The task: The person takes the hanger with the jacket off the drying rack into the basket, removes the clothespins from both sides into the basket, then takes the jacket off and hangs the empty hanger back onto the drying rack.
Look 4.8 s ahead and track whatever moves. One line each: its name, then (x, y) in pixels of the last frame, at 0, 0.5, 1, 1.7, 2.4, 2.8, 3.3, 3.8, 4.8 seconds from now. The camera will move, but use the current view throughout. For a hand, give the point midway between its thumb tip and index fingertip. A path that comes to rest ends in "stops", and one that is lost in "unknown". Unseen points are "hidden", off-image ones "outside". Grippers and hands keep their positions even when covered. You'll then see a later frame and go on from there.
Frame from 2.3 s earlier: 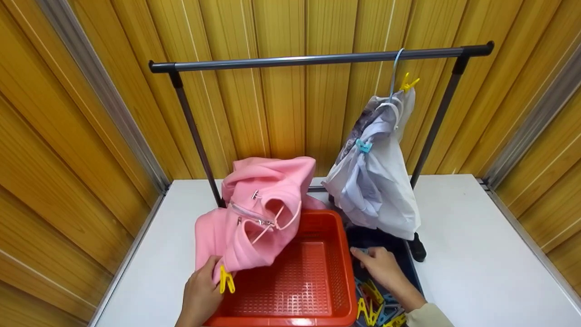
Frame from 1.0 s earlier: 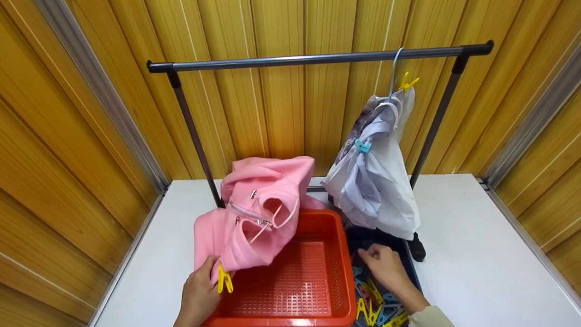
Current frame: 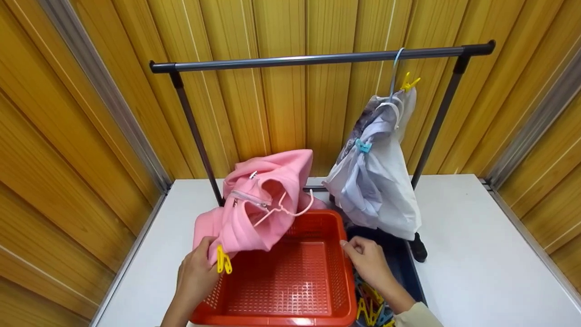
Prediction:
pink zip jacket: (254, 203) (254, 196) (256, 192) stops
pink wire hanger: (279, 209) (288, 198) (293, 193) (299, 191) stops
yellow clothespin: (223, 260) (228, 247) (235, 243) (245, 243) (248, 243) stops
left hand: (229, 250) (232, 238) (238, 234) (244, 233) stops
right hand: (348, 251) (325, 251) (307, 255) (287, 260) (269, 261) (264, 261) (259, 261) (256, 263) (260, 265)

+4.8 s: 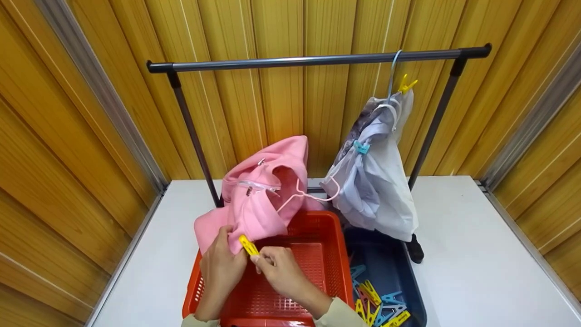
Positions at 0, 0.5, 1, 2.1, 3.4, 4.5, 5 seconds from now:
yellow clothespin: (249, 246) (251, 249) (253, 251) (262, 254) (280, 249) (302, 245) (311, 243)
right hand: (259, 267) (261, 269) (262, 272) (271, 275) (289, 269) (310, 264) (318, 262)

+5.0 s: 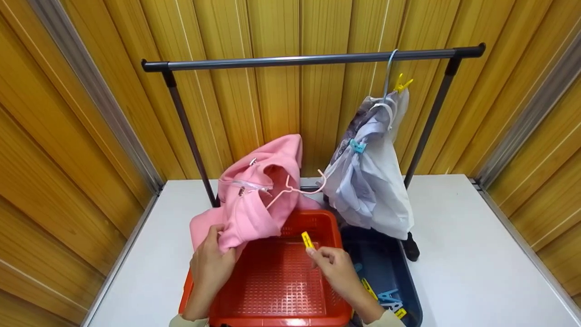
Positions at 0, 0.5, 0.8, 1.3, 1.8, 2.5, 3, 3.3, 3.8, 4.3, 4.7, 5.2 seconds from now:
pink zip jacket: (251, 193) (251, 192) (251, 192) (251, 192) (251, 193) (251, 193) (251, 193) (250, 195) (249, 198) (247, 203) stops
pink wire hanger: (291, 189) (291, 188) (291, 188) (291, 189) (291, 189) (291, 190) (291, 190) (291, 193) (292, 201) (292, 217) (294, 224) (294, 226)
yellow clothespin: (308, 242) (316, 242) (324, 240) (340, 241) (350, 246) (354, 257) (354, 267) (353, 269) hidden hidden hidden hidden
left hand: (238, 236) (237, 236) (237, 236) (237, 237) (237, 237) (237, 237) (237, 237) (236, 238) (233, 238) (228, 243) stops
right hand: (315, 261) (323, 261) (330, 259) (346, 258) (355, 262) (361, 273) (361, 276) (360, 266) (347, 260) (330, 250) (319, 244) (312, 240)

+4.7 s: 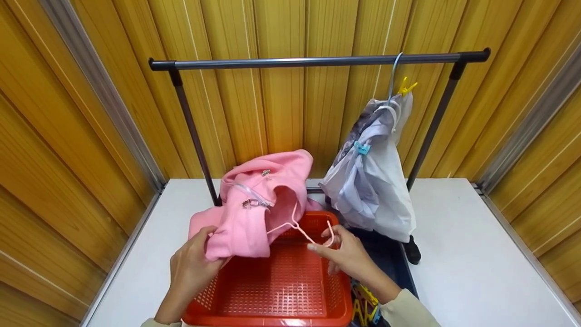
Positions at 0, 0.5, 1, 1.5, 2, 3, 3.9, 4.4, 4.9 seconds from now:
pink wire hanger: (296, 225) (296, 227) (296, 227) (296, 225) (298, 224) (299, 225) (304, 224) (310, 223) (314, 221)
left hand: (230, 244) (230, 244) (230, 245) (232, 243) (239, 244) (271, 229) (257, 233) (250, 237) (251, 242)
right hand: (321, 246) (314, 241) (309, 234) (312, 238) (317, 238) (320, 238) (326, 236) (331, 236) (336, 235)

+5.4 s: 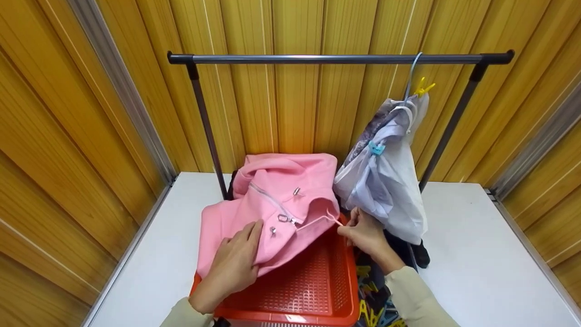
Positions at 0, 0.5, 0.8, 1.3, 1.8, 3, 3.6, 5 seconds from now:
pink wire hanger: (330, 217) (332, 215) (336, 216) (337, 218) (339, 222) (334, 232) (328, 232) (308, 216)
left hand: (266, 245) (265, 246) (267, 250) (272, 257) (271, 264) (283, 267) (272, 261) (261, 260)
right hand: (352, 230) (355, 227) (357, 227) (359, 228) (363, 234) (359, 243) (353, 240) (339, 222)

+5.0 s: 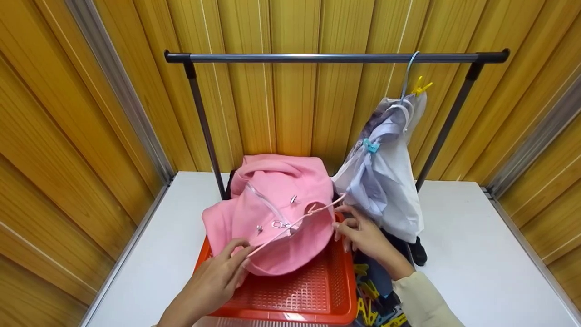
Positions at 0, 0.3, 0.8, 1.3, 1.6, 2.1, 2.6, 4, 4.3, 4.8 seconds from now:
pink wire hanger: (306, 215) (291, 218) (276, 211) (265, 209) (260, 206) (253, 192) (249, 168) (232, 99) (230, 96) (235, 102)
left hand: (259, 259) (249, 262) (234, 265) (220, 269) (214, 269) (209, 262) (214, 240) (210, 173) (210, 168) (217, 169)

